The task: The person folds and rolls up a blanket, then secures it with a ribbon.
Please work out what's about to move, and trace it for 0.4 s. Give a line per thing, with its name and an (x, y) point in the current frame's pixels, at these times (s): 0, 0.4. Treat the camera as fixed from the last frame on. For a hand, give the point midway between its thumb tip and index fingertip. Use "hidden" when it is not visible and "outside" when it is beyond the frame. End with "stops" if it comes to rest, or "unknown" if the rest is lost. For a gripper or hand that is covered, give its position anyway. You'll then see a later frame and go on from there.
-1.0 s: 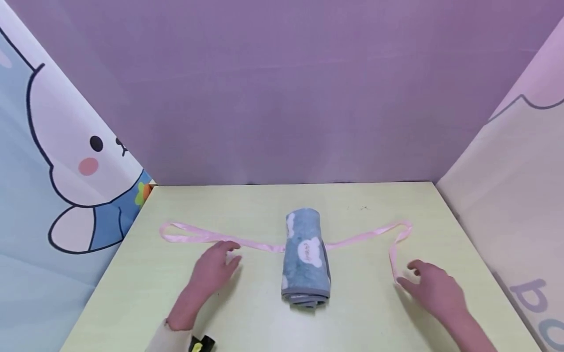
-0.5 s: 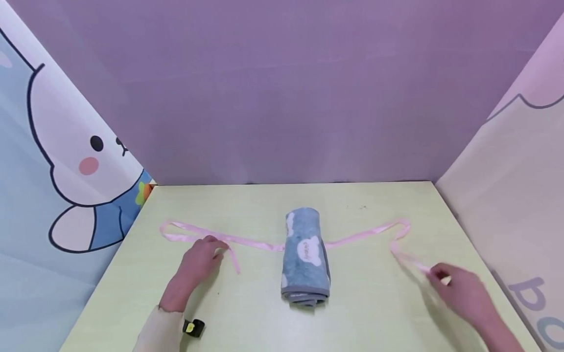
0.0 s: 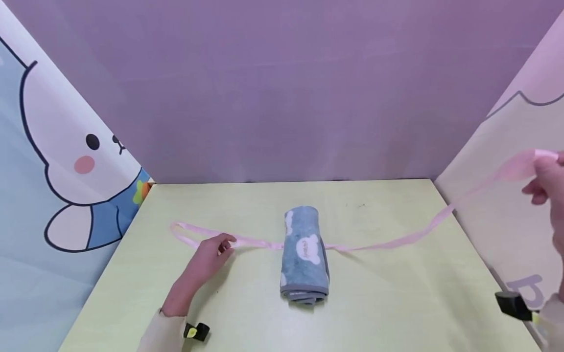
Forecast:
left hand: (232, 247) (259, 267)
right hand: (528, 161) (385, 122)

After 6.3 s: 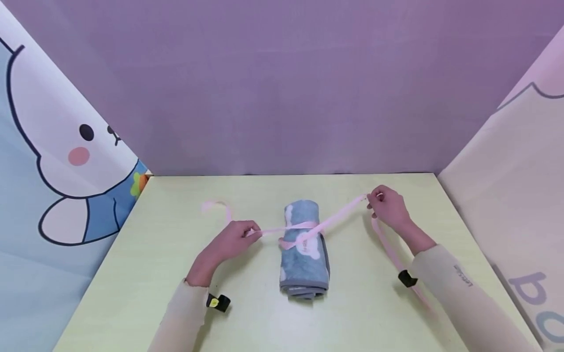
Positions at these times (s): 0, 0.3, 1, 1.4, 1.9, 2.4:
pink ribbon: (304, 231) (302, 229) (309, 229) (315, 222) (317, 220) (308, 223)
left hand: (260, 236) (256, 240) (304, 232) (304, 226) (304, 227) (298, 232)

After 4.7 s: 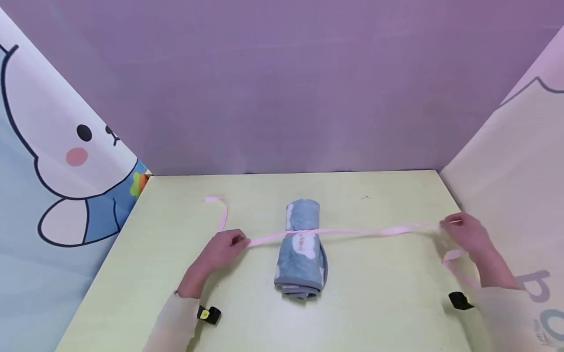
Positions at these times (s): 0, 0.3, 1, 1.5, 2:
left hand: (246, 241) (272, 228) (285, 227) (274, 231) unknown
right hand: (438, 221) (370, 216) (333, 226) (337, 224) unknown

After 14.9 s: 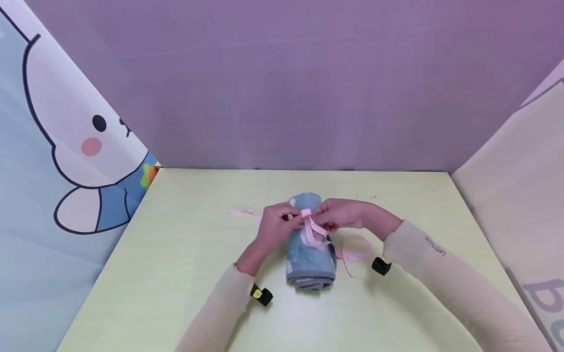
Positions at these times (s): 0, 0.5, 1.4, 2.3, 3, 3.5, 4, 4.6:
left hand: (303, 217) (301, 221) (288, 230) (275, 231) (282, 238) (273, 223) (271, 224) (265, 218)
right hand: (310, 228) (306, 227) (325, 227) (355, 225) (352, 218) (351, 220) (356, 222) (368, 228)

